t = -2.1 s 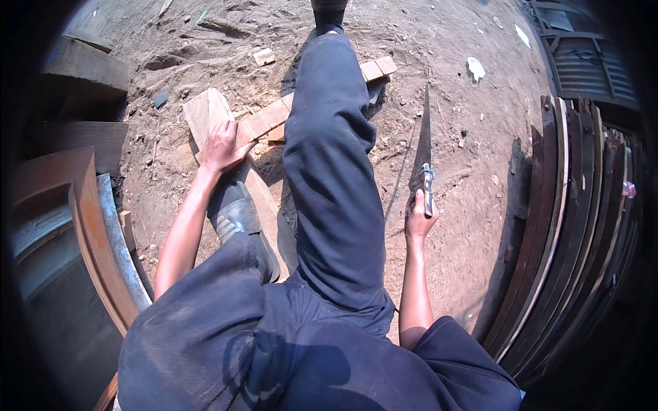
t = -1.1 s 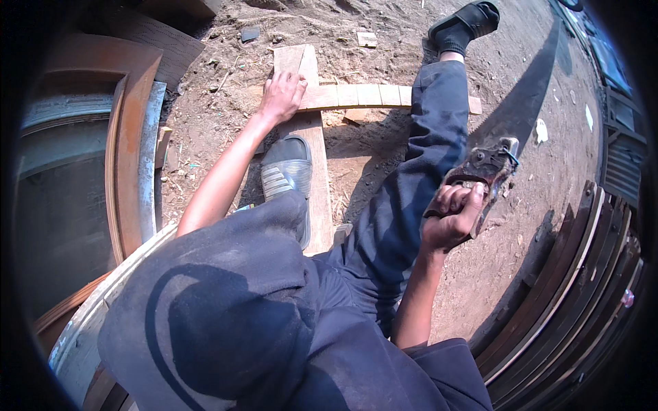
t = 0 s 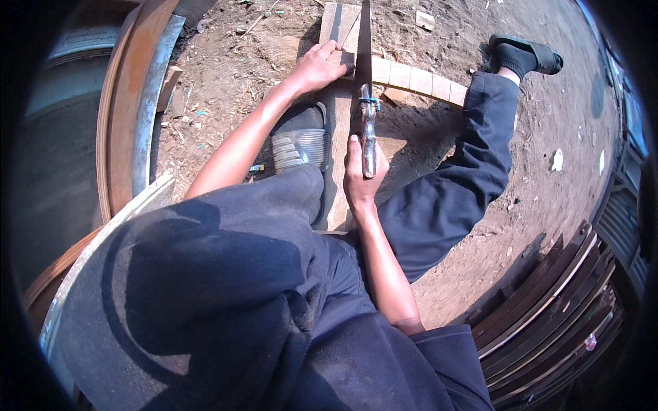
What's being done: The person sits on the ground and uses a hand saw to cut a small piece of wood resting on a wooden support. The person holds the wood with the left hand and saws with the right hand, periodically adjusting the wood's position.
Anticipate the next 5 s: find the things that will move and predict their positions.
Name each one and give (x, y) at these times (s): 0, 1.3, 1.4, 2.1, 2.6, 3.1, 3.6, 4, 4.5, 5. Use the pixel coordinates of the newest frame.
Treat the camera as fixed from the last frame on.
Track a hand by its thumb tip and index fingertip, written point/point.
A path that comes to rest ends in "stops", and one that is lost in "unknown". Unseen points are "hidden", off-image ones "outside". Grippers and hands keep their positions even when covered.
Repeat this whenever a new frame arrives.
hand saw: (365, 77) (363, 86) (362, 88) (369, 108) (367, 108) (370, 121) (368, 119) (369, 109) (364, 127) (367, 114)
curved wooden strip with pencil marks: (411, 79) (410, 76) (409, 76) (405, 84) (401, 91) (403, 99) (400, 94) stops
left hand: (344, 68)/(337, 50) (343, 64)/(338, 57) (343, 66)/(338, 59) (344, 80)/(326, 68) (340, 89)/(317, 74) (348, 97)/(334, 92) (346, 93)/(329, 87) (346, 92)/(340, 87) (341, 93)/(332, 85) (340, 89)/(329, 88)
right hand: (354, 140)/(352, 152) (350, 147)/(347, 157) (351, 150)/(347, 159) (361, 176)/(358, 185) (363, 173)/(361, 182) (366, 186)/(364, 198) (366, 187)/(365, 196) (364, 179)/(362, 189) (360, 189)/(359, 197) (361, 184)/(360, 189)

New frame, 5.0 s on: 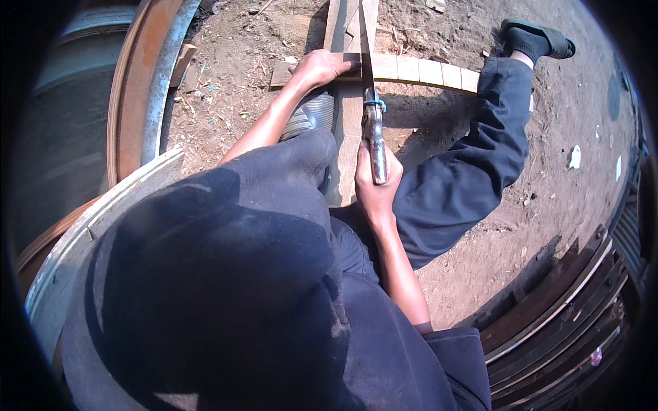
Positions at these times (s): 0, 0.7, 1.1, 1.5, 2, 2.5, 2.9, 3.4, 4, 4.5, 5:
hand saw: (368, 80) (368, 84) (371, 74) (364, 68) (362, 69) (365, 93) (367, 100) (362, 70) (366, 93) (365, 70) (366, 84)
left hand: (345, 65)/(335, 65) (344, 66)/(337, 64) (344, 65)/(337, 65) (342, 65)/(334, 65) (337, 65)/(327, 68) (337, 65)/(330, 65) (342, 65)/(334, 61) (345, 64)/(337, 64) (343, 64)/(336, 61) (343, 53)/(332, 66) (335, 44)/(327, 60)
right hand: (363, 152)/(362, 158) (368, 155)/(365, 159) (367, 145)/(366, 153) (373, 132)/(387, 131) (365, 141)/(380, 107) (365, 160)/(379, 126) (366, 167)/(385, 129) (366, 148)/(383, 110) (367, 164)/(386, 123) (366, 150)/(383, 111) (369, 157)/(384, 119)

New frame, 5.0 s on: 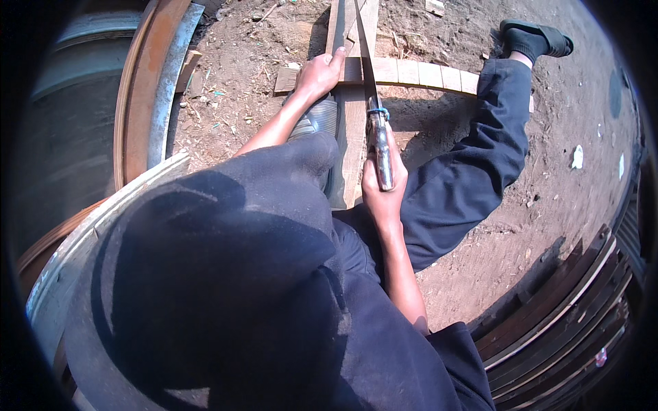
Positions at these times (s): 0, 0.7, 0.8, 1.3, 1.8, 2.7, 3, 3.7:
hand saw: (370, 88) (369, 63) (370, 93) (374, 92) (363, 61) (368, 86) (366, 54) (367, 63)
right hand: (372, 159)/(388, 122) (370, 140)/(384, 103) (373, 161)/(390, 122) (372, 160)/(388, 123) (363, 140)/(379, 101) (369, 153)/(387, 114) (365, 126)/(383, 89) (371, 142)/(383, 105)

